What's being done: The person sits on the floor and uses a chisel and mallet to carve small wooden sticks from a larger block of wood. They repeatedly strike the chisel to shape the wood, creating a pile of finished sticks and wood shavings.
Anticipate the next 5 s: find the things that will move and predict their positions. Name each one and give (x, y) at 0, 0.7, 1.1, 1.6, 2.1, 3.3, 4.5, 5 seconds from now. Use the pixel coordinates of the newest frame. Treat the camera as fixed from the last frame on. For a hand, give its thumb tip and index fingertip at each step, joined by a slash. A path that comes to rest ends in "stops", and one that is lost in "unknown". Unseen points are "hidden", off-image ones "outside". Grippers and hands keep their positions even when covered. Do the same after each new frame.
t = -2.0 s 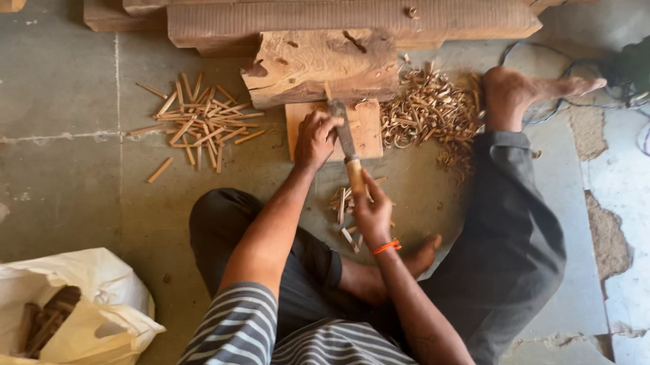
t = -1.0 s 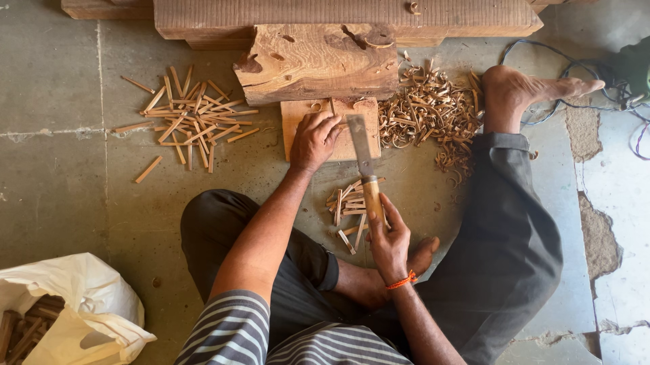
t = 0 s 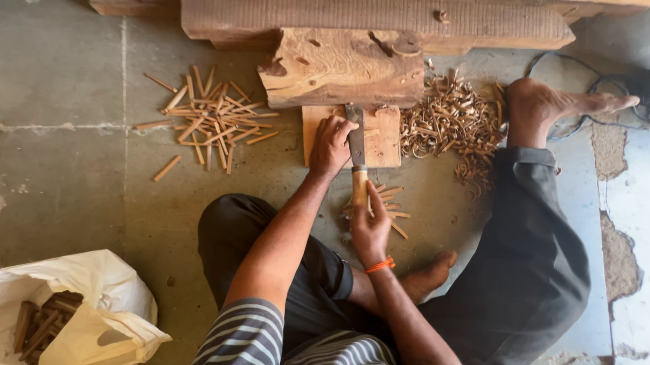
wood-handled chisel: (359, 166) (384, 202) (372, 180) (371, 183) (369, 178) (380, 192) (368, 189) (373, 175)
small wooden stick: (348, 115) (355, 126) (351, 117) (353, 120) (353, 117) (350, 126) (342, 126) (343, 125)
left hand: (347, 135)/(354, 125) (356, 144)/(355, 130) (351, 137)/(356, 134) (351, 141)/(354, 136) (351, 140)/(356, 137) (351, 145)/(344, 134) (348, 145)/(353, 142) (347, 139)/(343, 131)
right hand: (360, 200)/(369, 180) (388, 242)/(398, 220) (378, 216)/(386, 195) (375, 220)/(384, 201) (374, 212)/(384, 193) (384, 233)/(396, 212) (375, 217)/(385, 196) (376, 212)/(378, 194)

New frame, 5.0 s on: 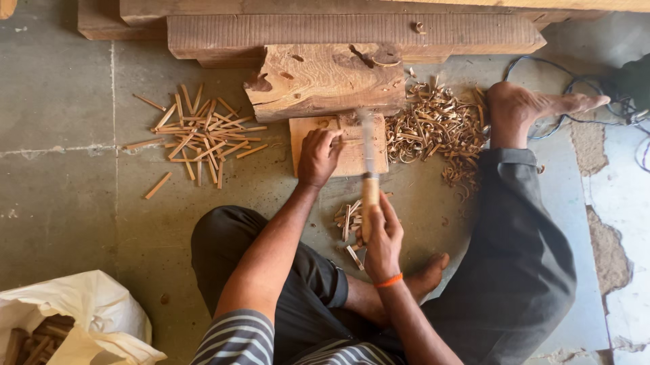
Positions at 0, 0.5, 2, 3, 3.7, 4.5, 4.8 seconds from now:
wood-handled chisel: (371, 174) (407, 160) (523, 171) (486, 165) (450, 168) (411, 172) (415, 173)
small wooden stick: (339, 128) (316, 125) (360, 144) (344, 145) (349, 182) (354, 221) (349, 188)
left hand: (344, 142)/(340, 133) (295, 135)/(295, 129) (358, 149)/(349, 135) (425, 166)/(423, 137) (335, 150)/(337, 141) (344, 212)/(346, 211) (335, 184)/(333, 175)
right hand: (375, 209)/(377, 193) (410, 194)/(420, 173) (517, 209)/(521, 189) (481, 204)/(486, 186) (447, 208)/(458, 186) (414, 207)/(422, 185) (419, 209)/(425, 188)

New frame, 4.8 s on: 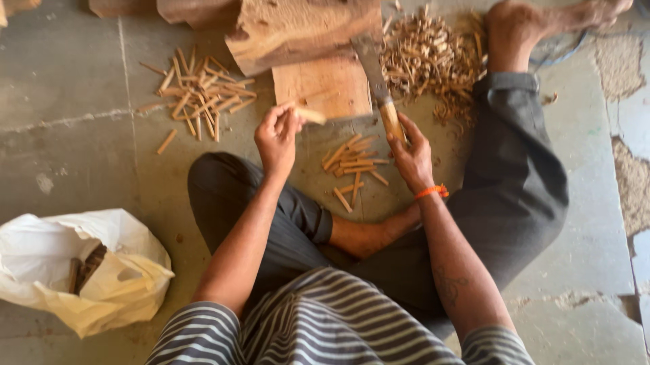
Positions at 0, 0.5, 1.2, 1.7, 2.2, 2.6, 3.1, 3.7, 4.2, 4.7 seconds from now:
wood-handled chisel: (384, 99) (382, 100) (352, 140) (351, 147) (348, 151) (348, 135) (354, 123) (371, 135) (373, 134) (377, 135)
small wooden stick: (308, 115) (315, 73) (315, 70) (315, 71) (321, 75) (319, 71) (260, 98) (267, 99) hidden hidden
left hand: (296, 114)/(295, 106) (322, 97)/(323, 93) (323, 98)/(320, 76) (323, 97)/(321, 79) (328, 95)/(329, 95) (325, 98)/(329, 99) (301, 88)/(299, 84) (313, 87)/(312, 82) (290, 83)/(287, 84) (279, 82)/(278, 80)
right hand: (389, 136)/(398, 115) (386, 136)/(398, 117) (359, 174)/(370, 157) (354, 180)/(365, 162) (350, 184)/(361, 164) (355, 175)/(364, 158) (363, 160)/(371, 143) (372, 166)/(383, 150) (375, 163)/(386, 147) (377, 164)/(389, 148)

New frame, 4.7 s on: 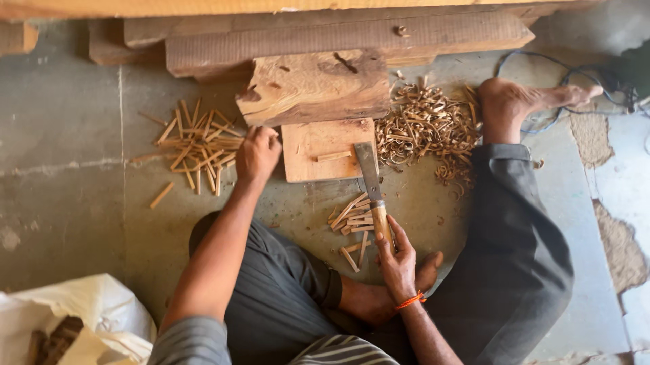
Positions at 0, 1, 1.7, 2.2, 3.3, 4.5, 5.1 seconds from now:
wood-handled chisel: (376, 202) (373, 204) (373, 204) (357, 207) (353, 179) (363, 214) (354, 190)
left hand: (271, 138)/(271, 136) (333, 160)/(334, 155) (339, 159)/(333, 152) (333, 157)/(338, 139) (335, 157)/(338, 144) (336, 156)/(338, 147) (336, 152)/(344, 144)
right hand: (377, 234)/(387, 215) (374, 237)/(384, 218) (377, 241)/(387, 222) (360, 241)/(369, 222) (366, 212)/(368, 196) (368, 252)/(377, 231) (354, 213)/(364, 191)

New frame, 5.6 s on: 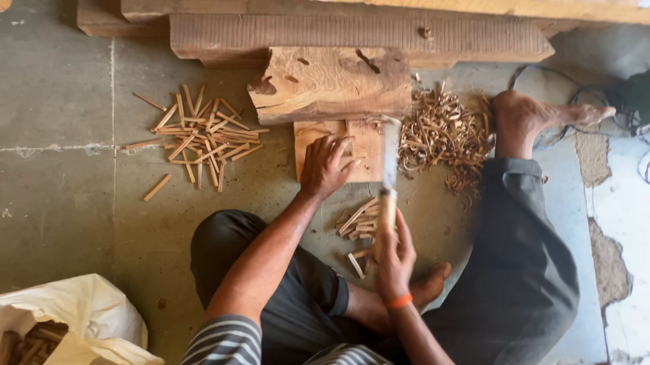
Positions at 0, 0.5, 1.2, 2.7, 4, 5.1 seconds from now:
wood-handled chisel: (388, 190) (405, 220) (401, 212) (371, 215) (389, 197) (365, 201)
small wooden stick: (348, 135) (340, 148) (341, 132) stops
left hand: (353, 161)/(348, 140) (332, 140)/(332, 134) (337, 158)/(344, 151) (342, 155)/(347, 152) (347, 157)/(346, 148) (343, 158)/(348, 157)
right hand: (388, 230)/(395, 211) (405, 254)/(408, 234) (401, 249)/(405, 230) (376, 254)/(383, 232) (386, 234)/(394, 213) (368, 234)/(378, 214)

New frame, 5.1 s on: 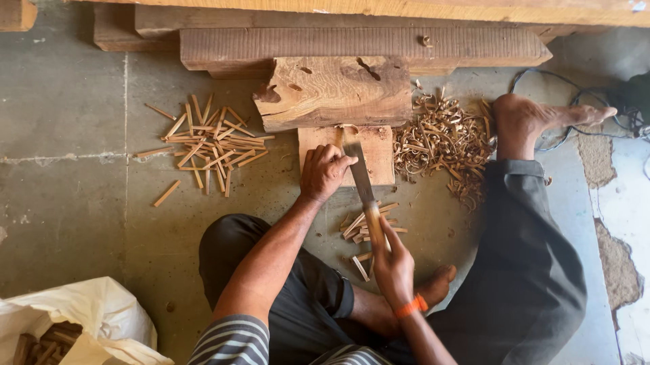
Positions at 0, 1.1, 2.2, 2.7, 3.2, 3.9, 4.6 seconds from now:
wood-handled chisel: (370, 205) (401, 197) (421, 204) (450, 236) stops
small wooden stick: (342, 140) (339, 139) (274, 161) (344, 247) hidden hidden hidden
left hand: (347, 164)/(352, 162) (341, 154)/(339, 149) (247, 177)/(259, 177) (333, 247)/(334, 244) (168, 271)/(156, 260) (133, 275)/(115, 260) (155, 336)/(144, 319)
right hand: (373, 238)/(382, 218) (401, 235)/(405, 214) (433, 222)/(444, 207) (364, 258)/(354, 244) (625, 284)/(633, 262) (601, 112)/(602, 93) (553, 132)/(551, 117)

